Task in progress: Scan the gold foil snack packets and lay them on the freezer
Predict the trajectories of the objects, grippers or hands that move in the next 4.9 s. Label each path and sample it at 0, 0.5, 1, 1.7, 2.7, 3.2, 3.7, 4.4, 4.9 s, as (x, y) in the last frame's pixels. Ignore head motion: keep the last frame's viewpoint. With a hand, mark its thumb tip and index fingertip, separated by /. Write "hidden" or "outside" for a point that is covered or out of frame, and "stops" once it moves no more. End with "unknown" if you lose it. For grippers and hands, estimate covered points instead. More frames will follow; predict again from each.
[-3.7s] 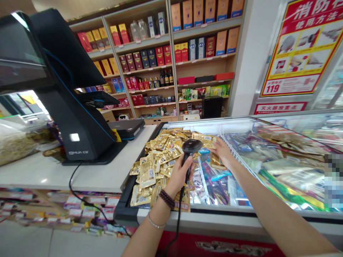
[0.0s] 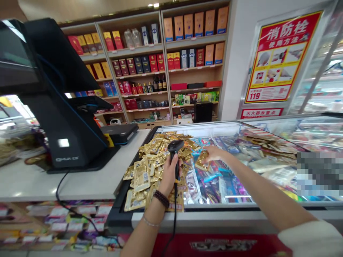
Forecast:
black handheld barcode scanner: (175, 151) (179, 152) (183, 154) (186, 154) (176, 151) (174, 151) (169, 150) (168, 150) (173, 151)
gold foil snack packet: (203, 160) (205, 156) (203, 150) (202, 141) (234, 133) (262, 127) hidden hidden hidden
gold foil snack packet: hidden hidden hidden hidden hidden hidden hidden (186, 148) (202, 142)
left hand: (179, 152)/(178, 159) (184, 154)/(182, 160) (187, 156)/(185, 163) (189, 158)/(186, 165) (181, 152)/(179, 157) (179, 153)/(177, 160) (174, 151)/(174, 155) (172, 150)/(173, 156) (177, 151)/(177, 158)
right hand: (199, 160)/(200, 151) (203, 149)/(208, 151) unknown

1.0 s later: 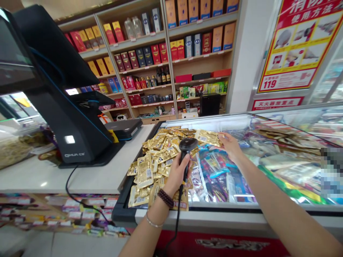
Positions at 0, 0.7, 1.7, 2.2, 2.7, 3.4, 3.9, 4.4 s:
black handheld barcode scanner: (187, 150) (190, 151) (179, 147) (178, 147) (172, 146) (171, 146) (176, 147) (185, 149)
gold foil snack packet: (210, 145) (208, 135) (246, 126) (283, 118) hidden hidden hidden hidden
gold foil snack packet: hidden hidden hidden hidden hidden (191, 144) (208, 138) (202, 133)
left hand: (191, 153)/(189, 160) (193, 155)/(191, 162) (184, 149)/(183, 153) (182, 150)/(181, 156) (176, 147)/(178, 151) (175, 146)/(176, 152) (180, 147)/(181, 154) (189, 152)/(187, 159)

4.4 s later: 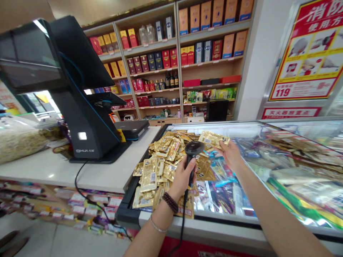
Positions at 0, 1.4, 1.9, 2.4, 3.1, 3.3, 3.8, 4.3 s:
black handheld barcode scanner: (193, 153) (190, 152) (189, 153) (187, 152) (179, 149) (180, 150) (181, 150) (190, 152)
gold foil snack packet: (213, 139) (274, 140) (320, 134) (292, 135) hidden hidden hidden hidden
gold foil snack packet: hidden hidden hidden hidden hidden (197, 152) (193, 151) (213, 141)
left hand: (197, 157)/(194, 165) (195, 155)/(194, 160) (195, 156)/(193, 160) (192, 154)/(191, 159) (184, 150)/(184, 156) (186, 151)/(185, 157) (187, 151)/(186, 156) (196, 155)/(192, 164)
right hand: (216, 139)/(220, 140) (261, 140)/(268, 143) (303, 136)/(305, 140) unknown

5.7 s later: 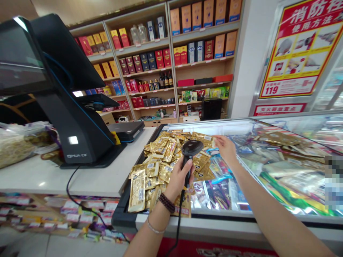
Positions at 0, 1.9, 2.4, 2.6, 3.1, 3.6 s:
black handheld barcode scanner: (191, 153) (183, 151) (180, 150) (182, 151) (188, 153) (191, 153)
gold foil snack packet: (205, 141) (265, 132) hidden hidden hidden hidden
gold foil snack packet: hidden hidden (203, 152) (205, 153) (206, 143) (205, 144)
left hand: (194, 159)/(191, 165) (188, 154)/(186, 161) (184, 152)/(183, 158) (186, 153)/(185, 159) (192, 156)/(191, 163) (195, 159)/(192, 166)
right hand: (213, 138)/(211, 137) (265, 132)/(259, 129) (198, 158)/(201, 149) (199, 158)/(203, 153) (211, 143)/(213, 142) (208, 143)/(208, 141)

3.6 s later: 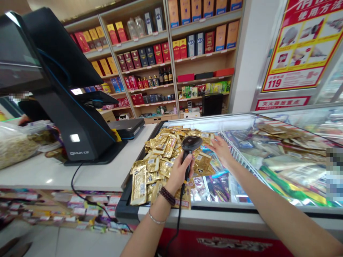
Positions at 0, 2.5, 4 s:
black handheld barcode scanner: (190, 148) (178, 145) (190, 149)
left hand: (194, 153)/(191, 161) (182, 147)/(182, 156) (193, 153)/(191, 160)
right hand: (208, 138)/(208, 136) (239, 131)/(241, 131) (207, 138)/(209, 136)

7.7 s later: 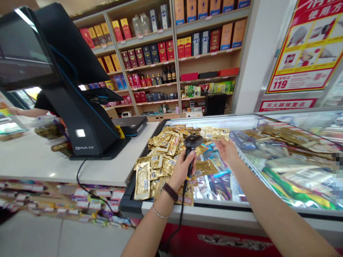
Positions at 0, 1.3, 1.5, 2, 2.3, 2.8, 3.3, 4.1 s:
gold foil snack packet: (215, 133) (240, 131) (261, 131) (258, 133) stops
gold foil snack packet: hidden hidden hidden hidden hidden (200, 148) (211, 150) (215, 133)
left hand: (197, 150)/(194, 157) (197, 150)/(194, 159) (197, 150)/(193, 159) (195, 149)/(193, 157) (193, 147)/(191, 158) (190, 146)/(189, 152) (196, 149)/(194, 155) (198, 152)/(195, 158)
right hand: (217, 136)/(223, 138) (245, 132)/(248, 133) (267, 122)/(265, 126) unknown

